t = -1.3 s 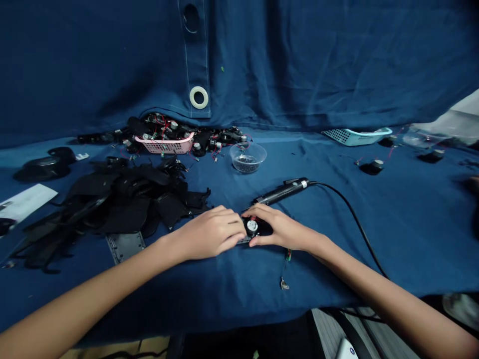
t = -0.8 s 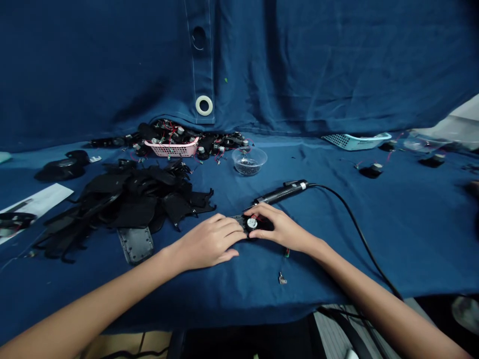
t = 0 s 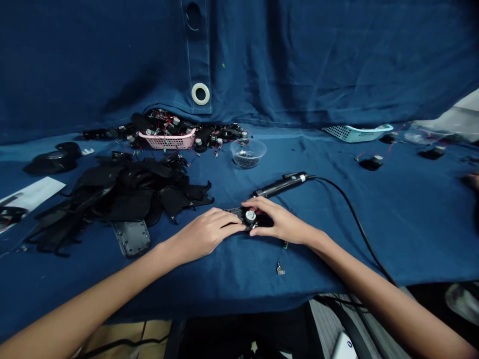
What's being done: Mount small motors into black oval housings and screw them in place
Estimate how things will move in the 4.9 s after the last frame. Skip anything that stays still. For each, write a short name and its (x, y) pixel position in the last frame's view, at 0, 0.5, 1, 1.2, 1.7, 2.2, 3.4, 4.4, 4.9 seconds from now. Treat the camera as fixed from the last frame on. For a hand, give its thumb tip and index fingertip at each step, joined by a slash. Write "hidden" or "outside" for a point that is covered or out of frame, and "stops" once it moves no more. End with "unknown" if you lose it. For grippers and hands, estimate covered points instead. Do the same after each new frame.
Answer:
black corded electric screwdriver: (280, 185) (280, 185) (281, 186) (280, 187) (288, 181) (288, 179) (289, 179) (282, 176) (274, 180)
black oval housing: (238, 219) (240, 219) (231, 227) (249, 237) (247, 214) stops
small motor with red wires: (251, 215) (250, 217) (251, 220) (244, 214) (237, 216) (230, 217) stops
left hand: (230, 232)/(245, 228) (228, 231)/(246, 229) (245, 214)/(255, 217) (243, 215)/(243, 209) (242, 214)/(224, 209) (247, 162)/(248, 161) (212, 171)/(222, 165) (217, 186)/(222, 184) (222, 183)/(224, 180)
right hand: (252, 236)/(242, 206) (251, 237)/(239, 209) (272, 196)/(266, 183) (275, 195)/(271, 183) (279, 187)/(284, 176) (281, 175)/(278, 187) (281, 173)/(277, 180) (277, 172)/(269, 176) (272, 176)/(260, 182)

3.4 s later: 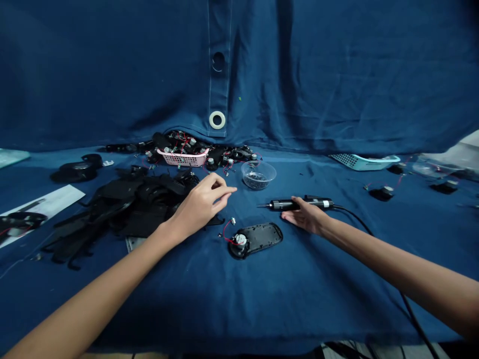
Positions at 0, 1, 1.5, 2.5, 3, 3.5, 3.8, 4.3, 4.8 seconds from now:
black corded electric screwdriver: (299, 204) (294, 202) (286, 205) (289, 205) (286, 206) (287, 206) (305, 200) (319, 197) (340, 194)
black oval housing: (256, 239) (256, 239) (256, 239) (256, 239) (256, 239) (256, 239) (256, 239) (259, 238) (269, 244)
small motor with red wires: (240, 241) (240, 241) (240, 241) (240, 241) (240, 241) (240, 241) (240, 241) (241, 240) (251, 241)
tiny screw: hidden (243, 205) (244, 205) (238, 213) (238, 211) (239, 212) (256, 203) (267, 191) (275, 193)
left hand: (229, 195)/(238, 189) (234, 210)/(240, 209) (239, 207)/(242, 205) (241, 215)/(236, 195) (233, 214)/(236, 209) (233, 213)/(236, 211) (246, 225)/(245, 210) (249, 253)/(250, 226) (255, 258)/(260, 230)
right hand: (291, 198)/(287, 204) (290, 199)/(282, 202) (285, 202)/(272, 207) (288, 201)/(275, 206) (283, 203)/(269, 209) (283, 203)/(272, 209) (306, 195)/(296, 199) (315, 192)/(304, 193) (330, 187)/(326, 190)

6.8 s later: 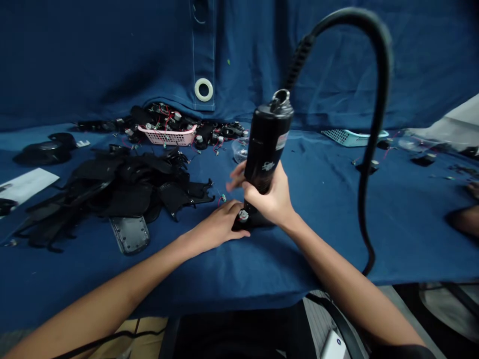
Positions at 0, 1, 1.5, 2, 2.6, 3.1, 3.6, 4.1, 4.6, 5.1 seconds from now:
black corded electric screwdriver: (264, 155) (272, 158) (267, 159) (267, 157) (268, 156) (268, 157) (270, 157) (272, 156) stops
right hand: (241, 185)/(253, 167) (245, 181)/(254, 163) (243, 183)/(250, 175) (244, 184)/(249, 173) (245, 181)/(251, 174) (243, 181)/(250, 171) (247, 180)/(254, 172) (249, 179)/(255, 173) stops

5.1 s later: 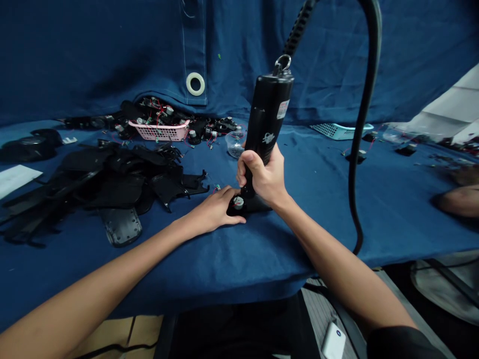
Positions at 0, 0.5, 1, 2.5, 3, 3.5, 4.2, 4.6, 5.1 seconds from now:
black corded electric screwdriver: (265, 128) (265, 127) (263, 129) (263, 128) (271, 131) (269, 131) (281, 137) (296, 134) (270, 167)
black oval housing: (251, 204) (250, 204) (250, 205) (250, 204) (251, 205) (251, 205) (253, 205) (256, 205) (248, 180)
small motor with red wires: (238, 202) (238, 202) (238, 203) (238, 202) (238, 203) (238, 202) (238, 202) (238, 204) (227, 185)
left hand: (245, 220)/(242, 195) (246, 221)/(242, 196) (246, 220)/(243, 193) (246, 221)/(243, 195) (247, 220)/(243, 196) (246, 220)/(243, 196) (246, 220)/(242, 200) (242, 220)/(248, 194) (226, 176)/(229, 175)
right hand: (243, 151)/(248, 148) (242, 152)/(248, 149) (241, 152)/(247, 150) (242, 152)/(246, 149) (262, 149)/(270, 124) (251, 150)/(271, 122) (241, 195)/(242, 196) (269, 160)/(271, 168) (268, 161)/(269, 165)

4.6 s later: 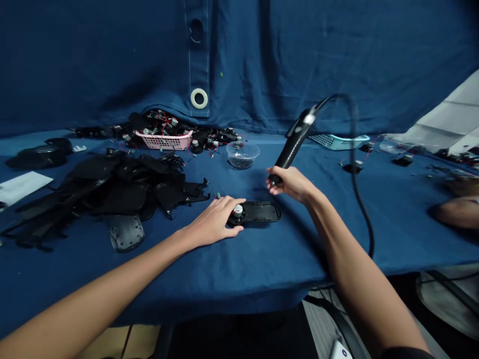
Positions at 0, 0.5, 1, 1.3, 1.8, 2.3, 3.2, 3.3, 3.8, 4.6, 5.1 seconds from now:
black corded electric screwdriver: (293, 145) (268, 176) (273, 178) stops
black oval housing: (254, 212) (247, 188) (234, 181) (237, 184) (251, 164) (259, 130) hidden hidden hidden hidden hidden
small motor with red wires: (237, 210) (227, 193) (213, 185) (216, 187) (232, 173) hidden hidden hidden hidden hidden hidden
left hand: (241, 226)/(247, 201) (226, 184)/(229, 183) (226, 187)/(218, 174) (227, 191)/(223, 178) (222, 183)/(212, 164) (220, 196)/(226, 178) (197, 187)/(195, 171) (196, 191)/(191, 173) (197, 202)/(196, 184) (181, 170)/(175, 163) (165, 202)/(163, 182)
right hand: (267, 168)/(269, 177) (266, 170)/(267, 174) (245, 184)/(248, 189) (249, 184)/(258, 194) (269, 160)/(271, 169) (263, 131)/(260, 131) (260, 137)/(255, 133) (268, 140)/(263, 138) (274, 175)/(279, 170) (332, 152)/(355, 151) unknown

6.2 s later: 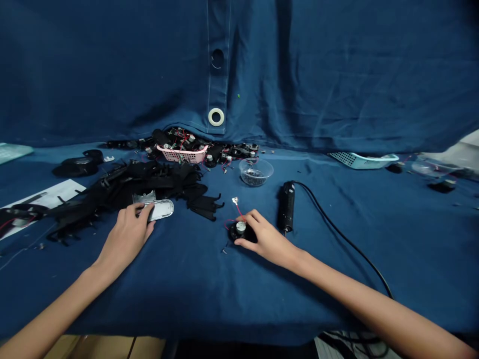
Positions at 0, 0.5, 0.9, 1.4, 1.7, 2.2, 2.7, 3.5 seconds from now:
small motor with red wires: (240, 230) (242, 230) (242, 230) (251, 228) (249, 231) (252, 217) (247, 222) (239, 229)
left hand: (154, 221)/(152, 204) (185, 227)/(195, 216) (234, 244)/(236, 218) (223, 221)/(233, 206) (225, 236)/(226, 228) (252, 234)/(250, 207) (246, 236)/(242, 220) (193, 233)/(200, 216)
right hand: (237, 245)/(234, 225) (275, 206)/(293, 194) (283, 200)/(301, 192) (263, 235)/(244, 221) (254, 237)/(243, 226) (258, 224)/(253, 208) (262, 215)/(256, 213) (243, 237)/(233, 227)

